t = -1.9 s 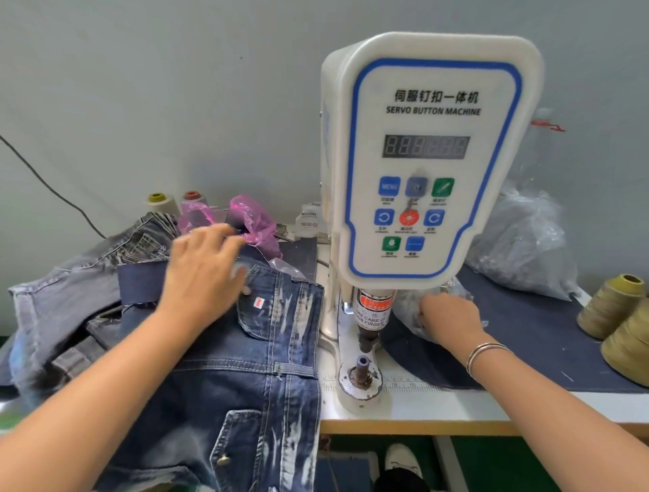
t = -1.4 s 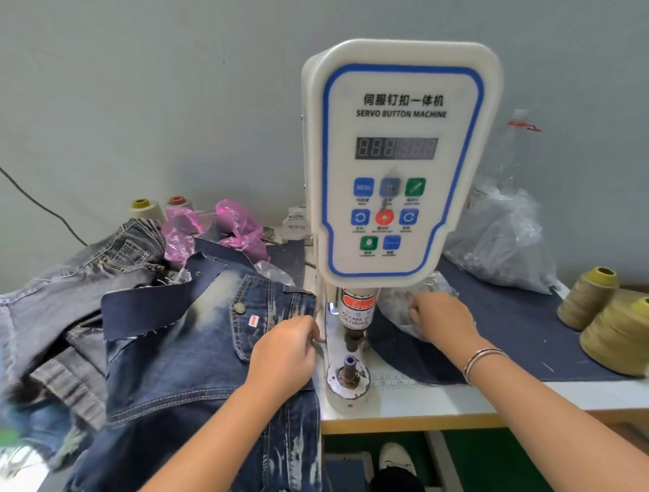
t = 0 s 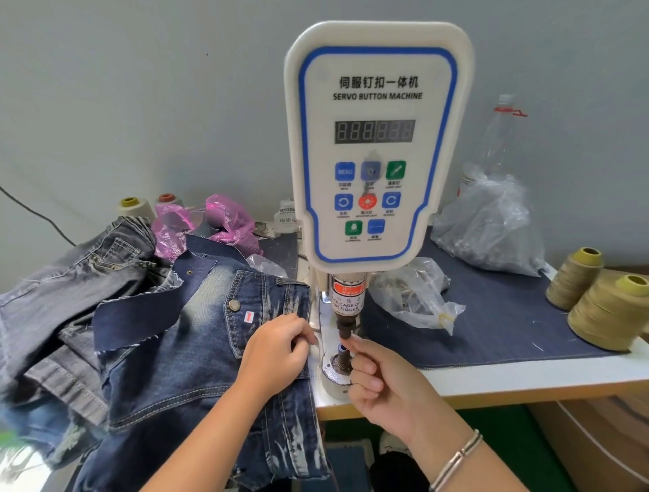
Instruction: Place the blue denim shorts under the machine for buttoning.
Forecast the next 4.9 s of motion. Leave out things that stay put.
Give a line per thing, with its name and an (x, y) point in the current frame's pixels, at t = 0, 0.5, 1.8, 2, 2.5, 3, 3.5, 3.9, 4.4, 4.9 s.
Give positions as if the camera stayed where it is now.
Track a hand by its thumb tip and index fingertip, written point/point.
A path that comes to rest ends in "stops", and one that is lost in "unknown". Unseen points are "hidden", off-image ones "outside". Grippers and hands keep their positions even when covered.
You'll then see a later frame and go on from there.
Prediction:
blue denim shorts: (205, 370) (205, 371) (205, 377) (213, 383) (209, 395) (208, 392) (212, 394) (211, 395) (189, 380) (197, 388)
left hand: (299, 341)/(311, 346) (299, 341)/(310, 346) (293, 318)/(280, 275) (261, 303)/(266, 271) (175, 324)/(173, 281) (181, 325)/(179, 283) (187, 324)/(184, 283) (187, 323)/(183, 284) (281, 336)/(313, 327) (343, 350)/(338, 343)
right hand: (345, 343)/(337, 343) (347, 343)/(337, 342) (402, 297)/(401, 297) (399, 312)/(400, 320) (262, 301)/(243, 293) (275, 303)/(265, 300) (268, 304)/(260, 304) (259, 299)/(263, 308) (328, 352)/(319, 360) (343, 340)/(338, 345)

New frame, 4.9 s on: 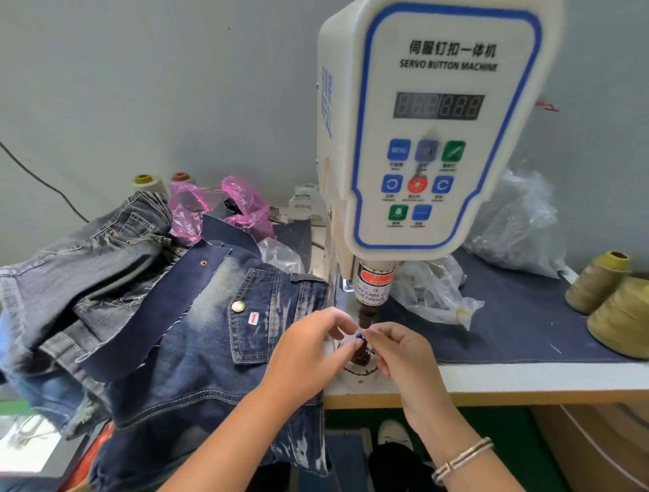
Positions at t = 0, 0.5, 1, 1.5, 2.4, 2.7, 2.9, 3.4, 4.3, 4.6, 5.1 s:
blue denim shorts: (213, 370) (213, 370) (213, 370) (213, 370) (217, 369) (217, 371) (218, 371) (224, 387) (356, 433) (372, 420) (381, 406)
left hand: (361, 340)/(356, 333) (358, 335)/(359, 335) (363, 334)/(360, 335) (362, 333)/(363, 336) (175, 269)/(174, 269) (186, 280)/(165, 295) (193, 278)/(175, 295) (193, 318)/(216, 296) (324, 374)/(323, 370) (323, 357)/(306, 363) (345, 329)/(339, 340)
right hand: (360, 330)/(355, 335) (364, 327)/(358, 333) (397, 337)/(388, 333) (396, 339)/(388, 336) (392, 365)/(382, 365) (385, 376)/(374, 374) (364, 377)/(353, 381) (193, 277)/(160, 259) (411, 358)/(425, 360) (417, 358)/(418, 353) (436, 323)/(437, 327)

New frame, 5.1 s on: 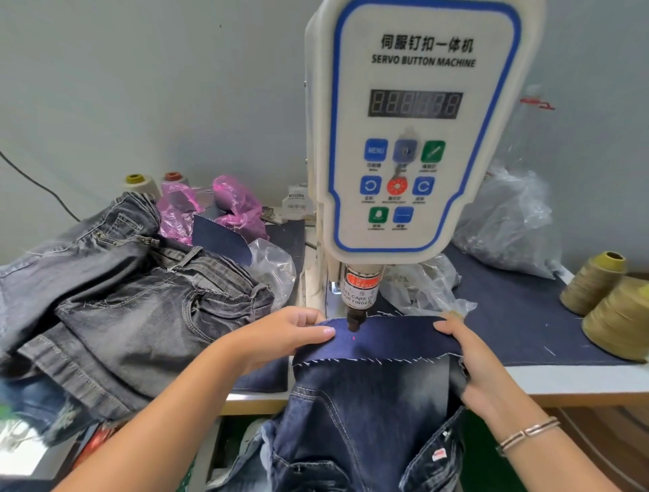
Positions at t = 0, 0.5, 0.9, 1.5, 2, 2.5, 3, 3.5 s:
left hand: (335, 331)/(328, 342) (332, 344)/(345, 336) (327, 347)/(341, 336) (325, 347)/(337, 334) (324, 347)/(336, 334) (325, 345)/(336, 331) (323, 348)/(333, 330) (322, 348)/(328, 331)
right hand: (427, 326)/(428, 329) (440, 328)/(433, 326) (439, 333)/(436, 327) (440, 334)/(436, 327) (440, 334)/(436, 329) (440, 332)/(438, 325) (442, 334)/(438, 328) (442, 338)/(436, 332)

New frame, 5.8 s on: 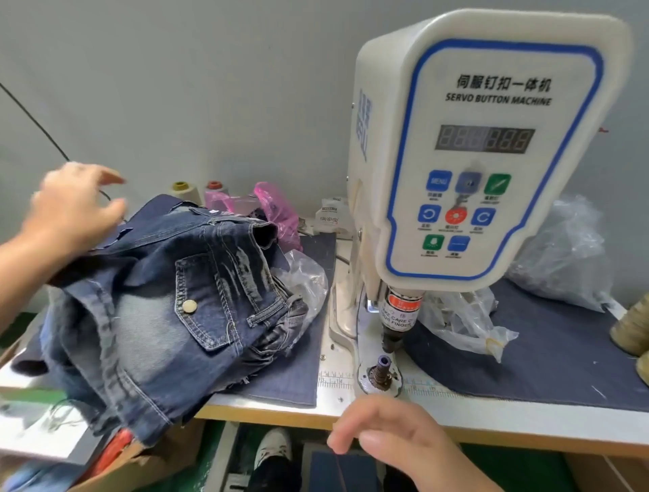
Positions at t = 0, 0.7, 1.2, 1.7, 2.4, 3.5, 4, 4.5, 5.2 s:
blue denim shorts: (167, 309) (156, 297) (156, 308) stops
small metal rivet: hidden hidden hidden hidden (353, 352) (382, 359) stops
left hand: (121, 206)/(119, 191) (268, 277)/(285, 278) (284, 283)/(287, 293) (293, 283)/(295, 285) (352, 353)/(358, 347) (350, 356)/(374, 355) (338, 357)/(360, 356) stops
right hand: (357, 434)/(334, 435) (271, 331)/(266, 301) (256, 358)/(251, 350) (266, 350)/(262, 334) (347, 366)/(346, 353) (382, 356)/(384, 361) (383, 362)/(382, 357) (458, 299)/(448, 310) (453, 323)/(450, 324)

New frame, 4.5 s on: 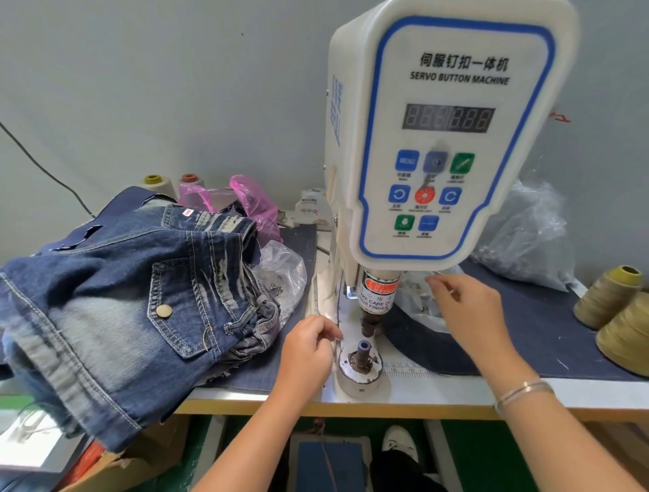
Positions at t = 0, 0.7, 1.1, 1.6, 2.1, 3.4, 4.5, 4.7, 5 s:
left hand: (318, 345)/(340, 342) (316, 345)/(338, 342) (315, 344)/(337, 343) (314, 345)/(337, 343) (315, 344)/(339, 343) (315, 346)/(337, 343) (244, 251)/(248, 256) (237, 262)/(245, 262) (249, 213)/(256, 222)
right hand: (435, 284)/(426, 295) (431, 308)/(429, 309) (429, 307)/(427, 302) (428, 297)/(428, 301) (429, 291)/(434, 307) (368, 340)/(359, 342) (320, 437)/(308, 452) (308, 450)/(299, 464) (299, 431)/(282, 444)

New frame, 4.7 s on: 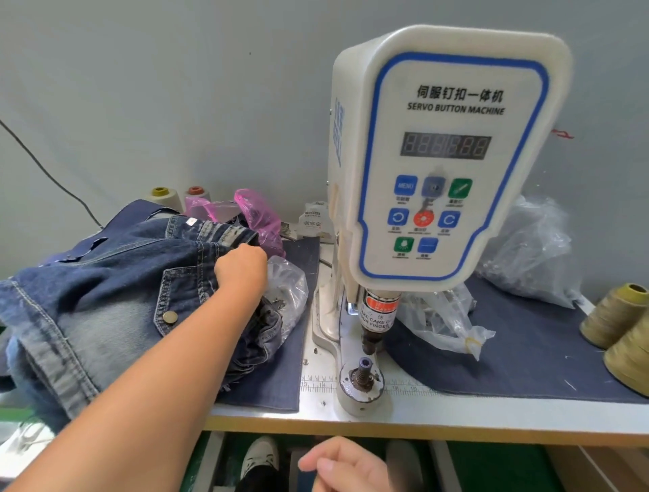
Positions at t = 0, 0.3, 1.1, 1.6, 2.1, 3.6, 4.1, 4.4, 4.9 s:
blue denim shorts: (134, 309) (134, 309) (134, 309) (134, 309) (142, 335) (86, 320) (209, 387) (264, 417) (333, 455)
frayed dark blue denim strip: hidden (257, 234) (196, 290) (166, 338) (65, 345) (23, 217) (187, 302) (257, 338) (345, 384)
left hand: (240, 275)/(248, 274) (252, 227)/(260, 236) (180, 181)/(180, 196) (80, 273)/(104, 286) (11, 280)/(17, 285) (6, 268)/(26, 259) unknown
right hand: (307, 471)/(297, 486) (298, 452)/(280, 465) (197, 355)/(183, 327) (178, 256)/(143, 244) (60, 285)/(18, 249) (53, 192)/(47, 181) unknown

